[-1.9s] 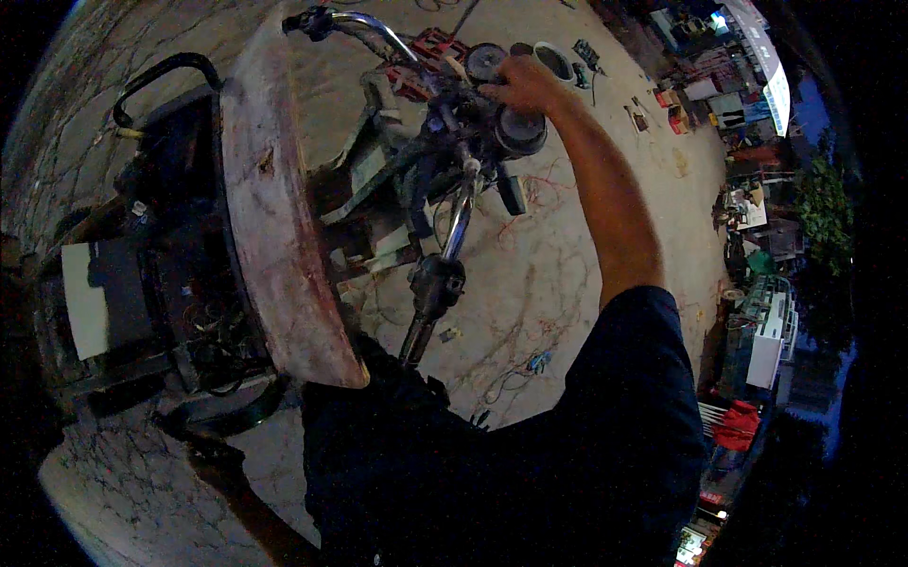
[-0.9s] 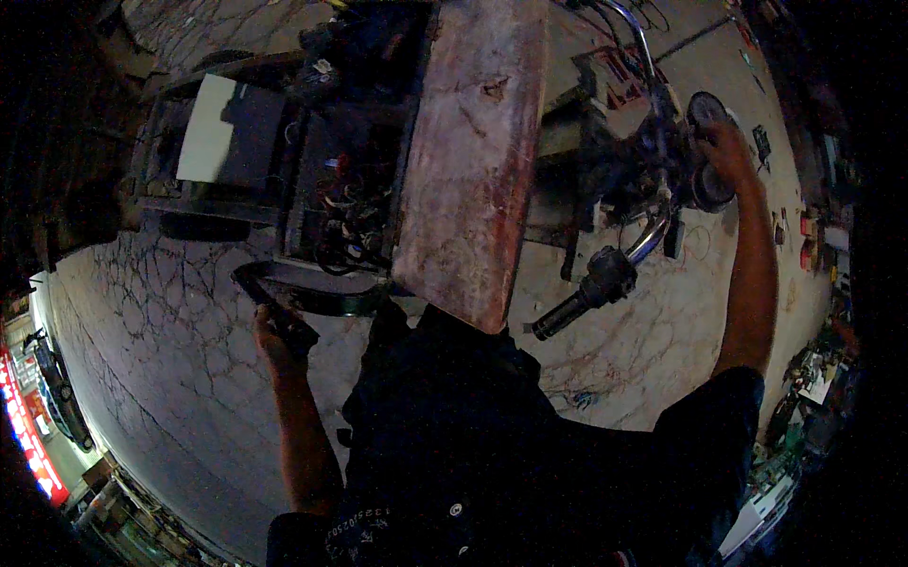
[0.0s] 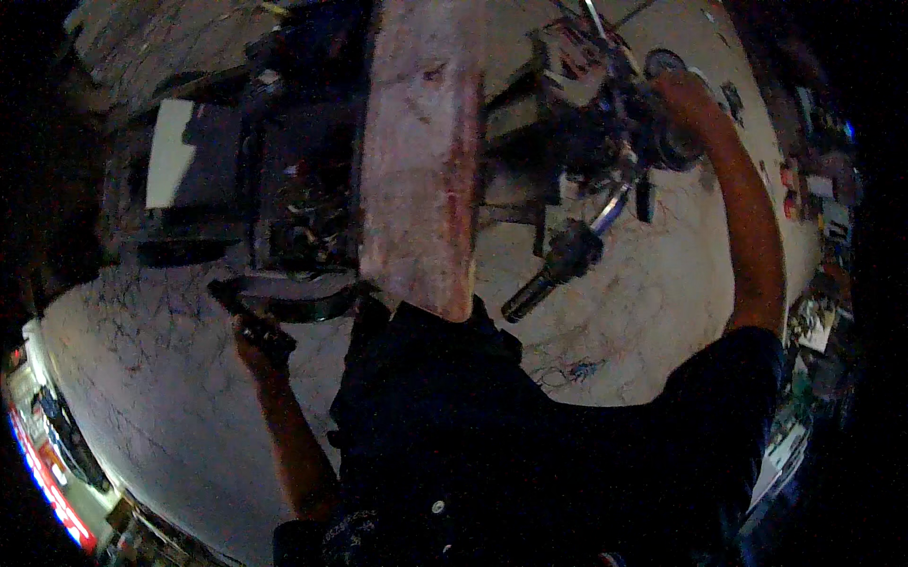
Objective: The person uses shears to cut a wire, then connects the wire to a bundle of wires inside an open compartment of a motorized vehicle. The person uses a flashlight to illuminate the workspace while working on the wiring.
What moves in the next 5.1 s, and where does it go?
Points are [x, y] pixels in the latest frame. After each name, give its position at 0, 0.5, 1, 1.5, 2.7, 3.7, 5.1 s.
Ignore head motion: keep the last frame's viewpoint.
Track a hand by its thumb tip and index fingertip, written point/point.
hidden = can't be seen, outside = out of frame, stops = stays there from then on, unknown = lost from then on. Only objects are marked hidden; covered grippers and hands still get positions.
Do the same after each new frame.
black flashlight: [255, 319] [242, 323] [246, 323] [252, 323] [259, 315] [289, 338] [583, 496]
left hand: [239, 319]/[255, 319] [225, 321]/[242, 319] [231, 327]/[247, 322] [244, 327]/[249, 315] [262, 323]/[264, 309] [277, 353]/[288, 316] [569, 512]/[567, 453]
right hand: [666, 99]/[649, 86] [649, 93]/[652, 82] [647, 88]/[653, 75] [642, 82]/[660, 76] [643, 78]/[662, 79] [648, 346]/[653, 333] [582, 511]/[603, 497]

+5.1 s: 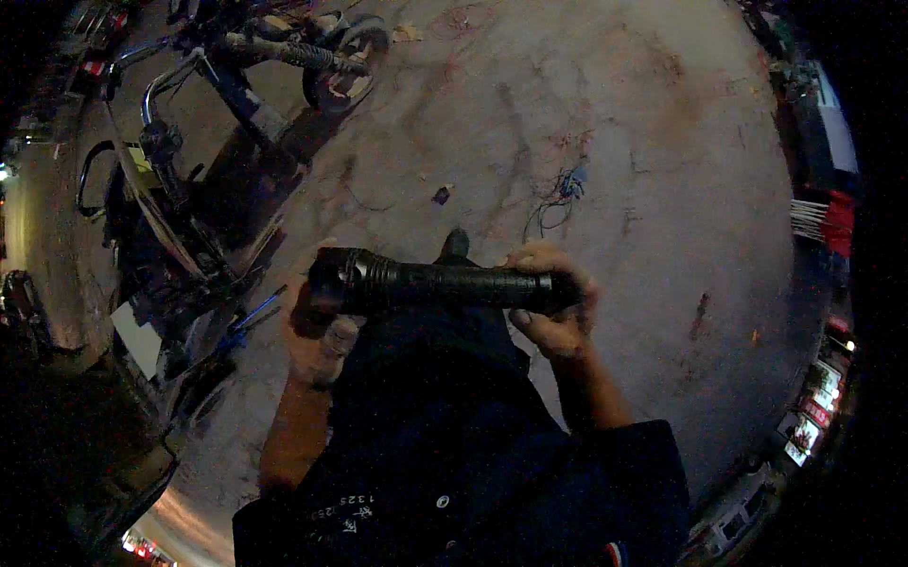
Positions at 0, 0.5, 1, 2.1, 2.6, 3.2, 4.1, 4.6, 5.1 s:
black flashlight: [433, 285] [504, 241] [506, 261] [464, 270] [464, 257] [488, 239] [504, 236] [469, 237] [477, 242]
left hand: [347, 322]/[327, 247] [474, 288]/[365, 192] [480, 338]/[368, 219] [478, 314]/[394, 228] [496, 286]/[423, 213] [427, 218]/[400, 189] [501, 203]/[486, 169] [407, 182]/[413, 162] [511, 230]/[450, 173]
right hand: [508, 315]/[519, 264] [572, 266]/[576, 221] [574, 277]/[578, 232] [527, 285]/[509, 245] [483, 282]/[466, 238] [501, 239]/[477, 254] [522, 278]/[485, 286] [508, 291]/[487, 275] [494, 290]/[484, 246]

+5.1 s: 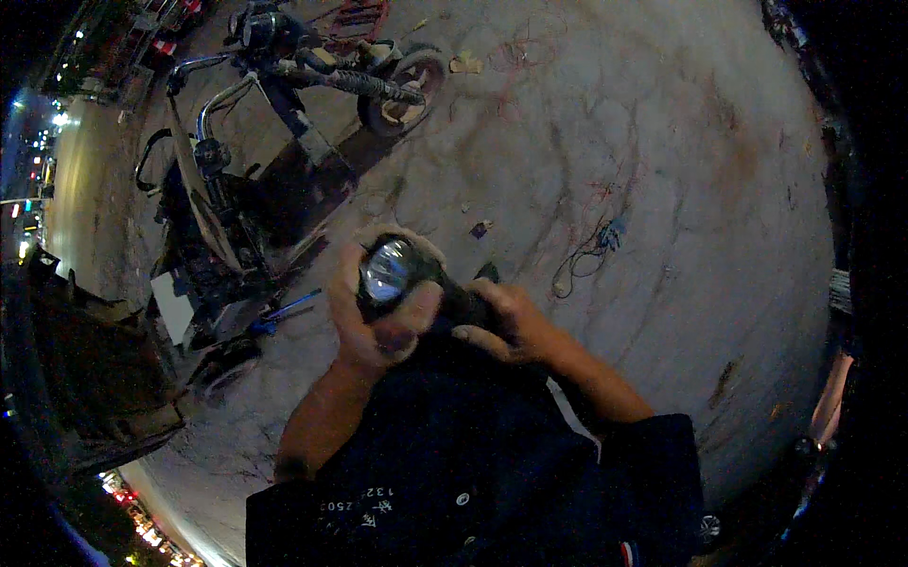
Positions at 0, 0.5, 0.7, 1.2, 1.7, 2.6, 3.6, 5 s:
black flashlight: [433, 291] [443, 285] [435, 301] [400, 279] [414, 264] hidden [410, 304] [193, 285]
left hand: [438, 289]/[400, 234] [404, 265]/[393, 232] [385, 251]/[396, 239] [327, 239]/[336, 232] [395, 265]/[411, 254] [523, 288]/[534, 254] [371, 267]/[390, 276] [165, 314]/[178, 294]
right hand: [455, 333]/[456, 292] [452, 302]/[435, 298] [453, 280]/[417, 325] [444, 324]/[436, 293] [456, 322]/[448, 286] [513, 315]/[512, 269] [438, 339]/[445, 333] [196, 291]/[179, 269]

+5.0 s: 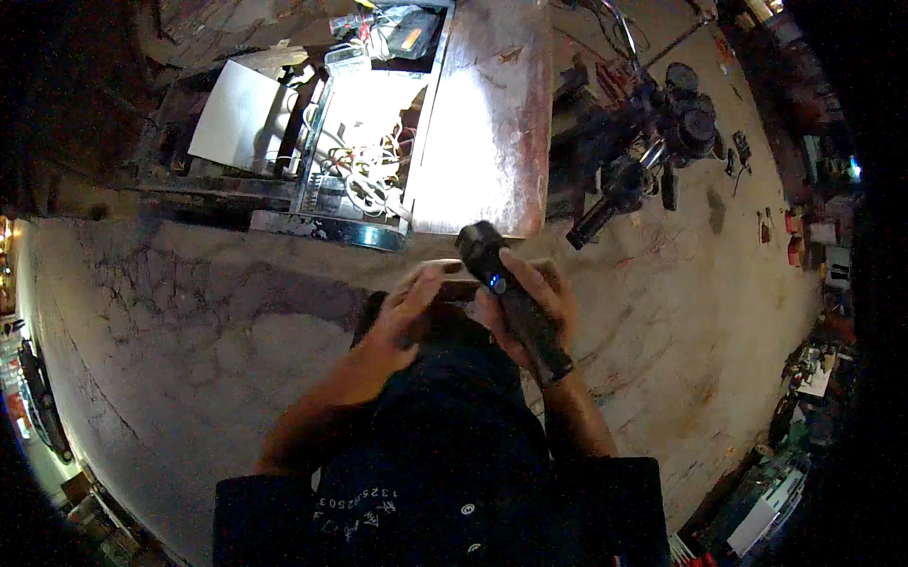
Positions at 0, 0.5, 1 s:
black flashlight: [512, 301] [454, 183] [416, 155]
left hand: [434, 293]/[454, 267] [323, 153]/[328, 154] [394, 125]/[405, 119]
right hand: [488, 296]/[508, 254] [434, 182]/[452, 141] [406, 161]/[426, 135]

